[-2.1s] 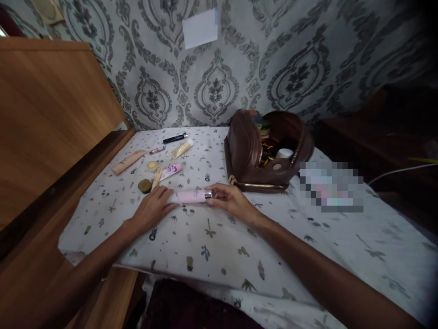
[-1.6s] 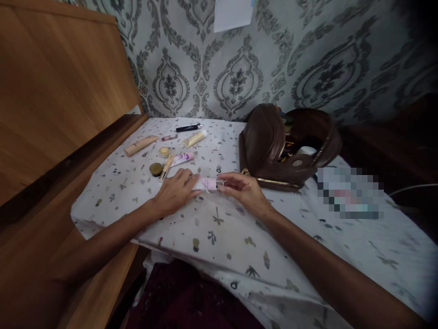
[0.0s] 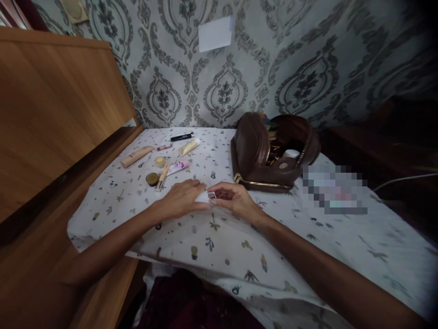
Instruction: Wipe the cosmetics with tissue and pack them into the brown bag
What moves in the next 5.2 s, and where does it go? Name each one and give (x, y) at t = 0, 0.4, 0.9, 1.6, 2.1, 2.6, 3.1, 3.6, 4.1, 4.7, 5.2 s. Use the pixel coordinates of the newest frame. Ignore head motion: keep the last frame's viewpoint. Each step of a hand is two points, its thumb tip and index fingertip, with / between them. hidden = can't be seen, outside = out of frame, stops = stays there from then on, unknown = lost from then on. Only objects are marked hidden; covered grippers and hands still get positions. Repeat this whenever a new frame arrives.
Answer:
pink tube with silver cap: (202, 196) (198, 200) (211, 196) (214, 204) (211, 203) (212, 197) (203, 197) (210, 199) (213, 186) (199, 172) (202, 165)
white tissue: (201, 197) (180, 208) (194, 202) (222, 172) (213, 188) (197, 212) (176, 203) (204, 190) (198, 190) (174, 178) (205, 189)
left hand: (209, 206)/(201, 195) (187, 219)/(184, 205) (206, 201)/(197, 205) (231, 170)/(220, 179) (216, 193)/(214, 191) (200, 218)/(202, 199) (190, 206)/(190, 206) (208, 195)/(203, 186) (206, 196)/(202, 175) (183, 171)/(180, 159) (213, 167)/(212, 167)
right hand: (210, 202)/(208, 192) (212, 196)/(209, 185) (212, 194)/(208, 191) (210, 204)/(210, 197) (222, 186)/(214, 188) (222, 182)/(224, 178) (222, 185)/(218, 186) (217, 185)/(222, 193) (226, 174)/(229, 186) (220, 179)/(222, 185) (216, 184)/(217, 185)

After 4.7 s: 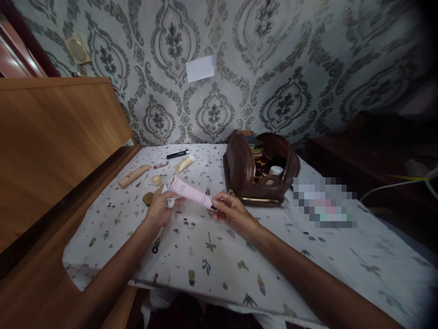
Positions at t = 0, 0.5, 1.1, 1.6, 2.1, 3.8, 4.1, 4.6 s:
pink tube with silver cap: (192, 193) (194, 186) (199, 194) (198, 191) (195, 197) hidden (284, 140) (261, 156)
white tissue: (169, 199) (198, 209) (190, 197) (200, 207) (186, 199) (246, 176) hidden hidden
left hand: (177, 192)/(175, 179) (204, 188)/(204, 187) (190, 176)/(191, 179) (205, 185)/(203, 188) (189, 177)/(191, 181) (251, 171)/(262, 164) (248, 171)/(263, 163) (247, 171)/(262, 162)
right hand: (211, 199)/(214, 204) (207, 205)/(210, 205) (206, 209)/(206, 199) (208, 211)/(206, 199) (206, 218)/(197, 209) unknown

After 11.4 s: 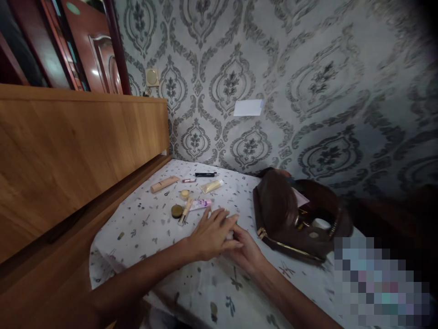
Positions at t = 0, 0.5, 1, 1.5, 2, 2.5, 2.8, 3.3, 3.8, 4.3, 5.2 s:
white tissue: (229, 235) (227, 234) (224, 235) (221, 236) (218, 237) (249, 250) (214, 230) (233, 245) (237, 222) (221, 211) (220, 220)
slim beige tube with silver cap: (186, 210) (186, 210) (186, 210) (190, 205) (232, 237) (227, 239) (236, 238) (255, 237) (242, 255) (234, 236) (229, 237)
left hand: (244, 245)/(240, 217) (229, 236)/(223, 236) (187, 185)/(189, 187) (190, 210)/(186, 208) (222, 236)/(218, 236) (252, 253)/(251, 239) (223, 229)/(217, 237) (239, 238)/(232, 245) (242, 225)/(238, 213) (228, 206)/(224, 203) (225, 199)/(221, 214)
right hand: (222, 224)/(218, 222) (243, 242)/(233, 238) (247, 240)/(236, 236) (248, 241)/(237, 238) (246, 240)/(236, 235) (241, 248)/(241, 246) (250, 240)/(243, 236) (248, 240)/(240, 242) (243, 246)/(230, 253) (240, 254)/(232, 245) (235, 255)/(227, 243)

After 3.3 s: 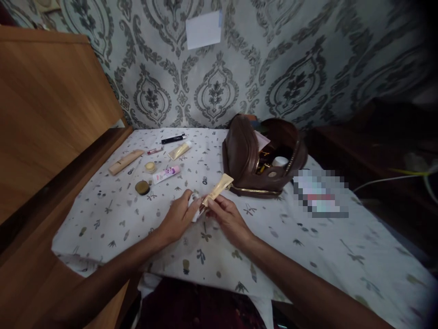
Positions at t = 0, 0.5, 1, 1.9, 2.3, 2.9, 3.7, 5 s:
white tissue: (195, 207) (198, 182) (179, 177) (179, 187) (181, 182) (199, 209) (213, 189) (258, 136)
slim beige tube with silver cap: (215, 193) (203, 215) (193, 199) (191, 200) (192, 198) (196, 178) (248, 199) (288, 105)
left hand: (200, 199)/(195, 206) (202, 185)/(198, 173) (185, 169)/(183, 167) (180, 163)/(181, 179) (174, 161)/(183, 176) (207, 191)/(202, 197) (225, 167)/(221, 192) (271, 133)/(262, 131)
right hand: (207, 199)/(202, 202) (201, 207)/(194, 215) (199, 215)/(194, 207) (197, 216)/(190, 206) (202, 212)/(197, 207) (203, 209)/(200, 206) (270, 197)/(253, 192) (296, 92)/(288, 100)

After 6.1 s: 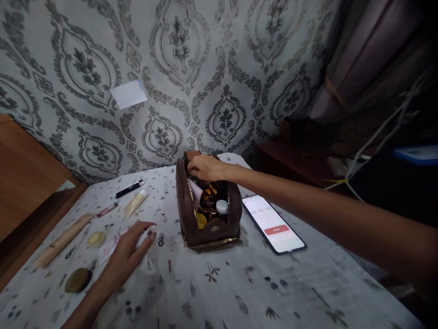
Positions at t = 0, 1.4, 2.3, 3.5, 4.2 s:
white tissue: (146, 245) (137, 273) (134, 278) (128, 252) (122, 250)
white tube with purple flowers: (112, 245) (112, 245) (112, 245) hidden (125, 279)
left hand: (155, 232)/(157, 228) (144, 252)/(142, 263) (139, 256)/(136, 268) (131, 252)/(129, 245) (125, 247)/(131, 254)
right hand: (194, 172)/(190, 177) (188, 175)/(193, 181) (183, 171)/(190, 180) (125, 267)/(135, 249) (109, 289)/(121, 271)

